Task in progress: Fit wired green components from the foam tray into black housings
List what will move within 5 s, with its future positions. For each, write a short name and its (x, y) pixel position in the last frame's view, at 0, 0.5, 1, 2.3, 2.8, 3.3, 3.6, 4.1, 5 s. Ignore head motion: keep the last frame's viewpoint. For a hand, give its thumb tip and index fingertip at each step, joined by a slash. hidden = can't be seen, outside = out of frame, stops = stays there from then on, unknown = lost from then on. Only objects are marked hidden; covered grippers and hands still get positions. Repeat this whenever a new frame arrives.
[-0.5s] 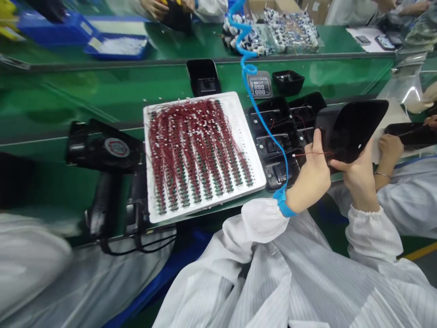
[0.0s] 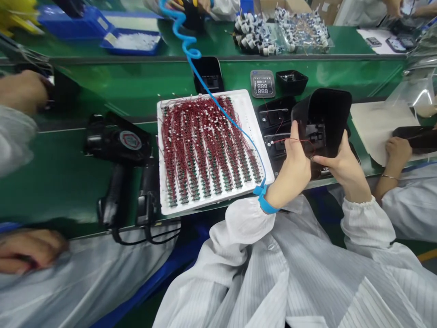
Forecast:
black plastic housing: (321, 123) (319, 117) (379, 75) (348, 94) (410, 133) stops
black plastic housing: (208, 75) (208, 75) (208, 75) (208, 75) (166, 53) (138, 39) (260, 32) (386, 127) (369, 139)
left hand: (305, 153)/(294, 117) (312, 151)/(295, 115) (258, 162)/(224, 109) (205, 159)/(194, 133) unknown
right hand: (311, 158)/(327, 122) (315, 157)/(329, 122) (355, 101)/(382, 86) (353, 38)/(339, 60) unknown

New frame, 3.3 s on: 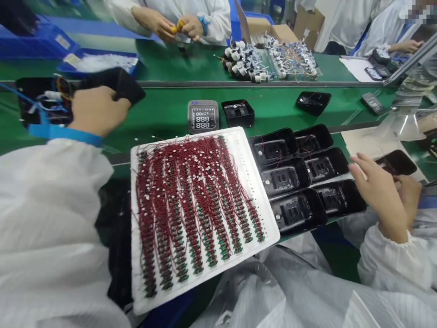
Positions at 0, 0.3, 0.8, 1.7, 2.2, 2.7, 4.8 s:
black plastic housing: (113, 87) (295, 135) (403, 183) (366, 167) (379, 165) (418, 197) hidden
black plastic housing: (274, 147) (274, 147) (274, 147) (274, 147) (274, 147) (278, 141) (328, 141)
black plastic housing: (313, 140) (313, 140) (313, 140) (313, 140) (313, 140) (313, 140) (358, 142)
black plastic housing: (285, 178) (285, 178) (285, 178) (285, 178) (285, 178) (278, 176) (337, 164)
black plastic housing: (326, 167) (326, 167) (326, 167) (326, 167) (326, 167) (326, 167) (373, 162)
left hand: (144, 95)/(133, 108) (265, 171)/(248, 169) (361, 211)/(360, 205) (233, 205)/(219, 203) (248, 214)/(241, 207) (295, 171)/(285, 154) (325, 165)/(318, 153)
right hand: (348, 167)/(342, 160) (363, 191)/(354, 148) (414, 207)/outside (386, 179)/(390, 164) (401, 172)/(402, 161) outside unknown

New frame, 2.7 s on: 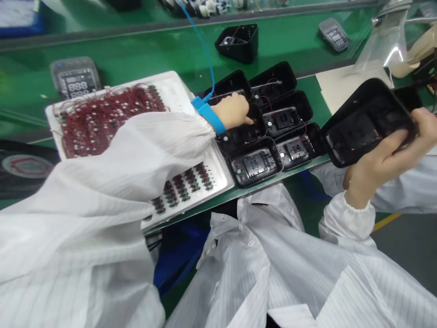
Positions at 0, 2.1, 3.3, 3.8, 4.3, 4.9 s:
black plastic housing: (369, 123) hidden (354, 141) (248, 130) (227, 132) (227, 132)
black plastic housing: (229, 88) (287, 80) (276, 84) stops
black plastic housing: (273, 84) (319, 73) stops
black plastic housing: (242, 135) (299, 109) stops
black plastic housing: (287, 115) (339, 99) stops
black plastic housing: (256, 164) (256, 164) (293, 151) (289, 153) stops
black plastic housing: (299, 148) (299, 148) (329, 126) (333, 142) stops
left hand: (258, 126)/(247, 108) (283, 110)/(277, 97) (308, 168)/(313, 166) (171, 174)/(171, 161) (163, 181)/(175, 177) (167, 182)/(177, 177)

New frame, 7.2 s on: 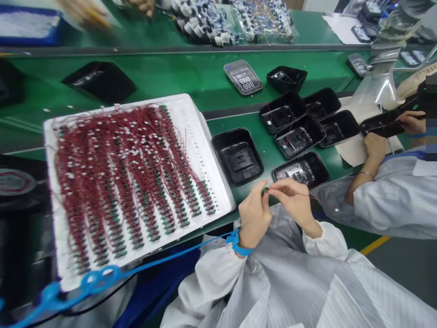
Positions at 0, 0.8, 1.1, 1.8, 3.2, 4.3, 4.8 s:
black plastic housing: (237, 156) (236, 153) (239, 148) (237, 146) (237, 149) (238, 130) (237, 122)
green component with red wire: (265, 190) (249, 177) (250, 174) hidden (252, 169) hidden hidden
left hand: (265, 192)/(267, 182) (255, 201)/(256, 181) (254, 197)/(259, 177) (257, 200)/(262, 179) (250, 185)/(255, 174) (249, 158)/(244, 153) (232, 150)/(236, 140)
right hand: (268, 190)/(268, 190) (254, 175)/(250, 177) (252, 171)/(249, 176) (254, 170)/(248, 175) (252, 163)/(251, 164) (270, 210)/(265, 211) (265, 229)/(260, 228)

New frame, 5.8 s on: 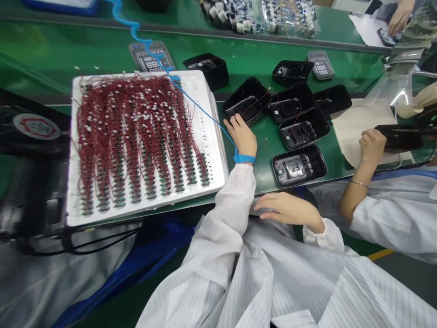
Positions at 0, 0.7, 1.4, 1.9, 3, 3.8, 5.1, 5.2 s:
black plastic housing: (247, 102) (247, 102) (252, 110) (262, 107) stops
black plastic housing: (299, 167) (299, 167) (299, 167) (299, 167) (285, 168) (284, 167) (255, 140) (255, 140)
left hand: (240, 132)/(239, 115) (245, 133)/(240, 119) (247, 140)/(245, 125) (254, 136)/(254, 121) (270, 185)/(270, 174) (267, 181)/(269, 177) (299, 149)/(290, 137) (300, 148)/(289, 138)
right hand: (258, 218)/(252, 215) (263, 218)/(257, 213) (281, 209)/(275, 204) unknown

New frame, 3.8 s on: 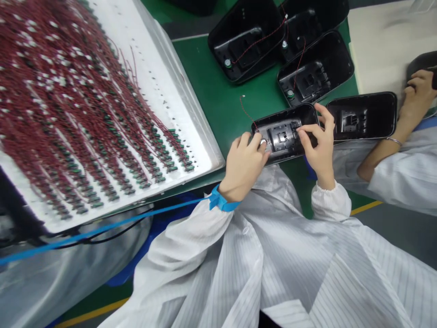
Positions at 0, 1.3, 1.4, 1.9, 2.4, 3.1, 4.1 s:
black plastic housing: (315, 69) (317, 68) (318, 68) (320, 71) (321, 66) (329, 63) (345, 58)
black plastic housing: (287, 133) (241, 96) stops
left hand: (267, 152)/(269, 146) (306, 105)/(292, 88) (306, 104)/(291, 90) (307, 111)/(294, 101) (308, 106)/(301, 103) (304, 110)/(308, 81) (311, 60)/(315, 69)
right hand: (301, 129)/(297, 131) (333, 130)/(317, 131) (332, 128)/(316, 130) (330, 124)/(316, 128) (336, 122)/(321, 127) (345, 145)/(335, 136) (324, 156)/(311, 154)

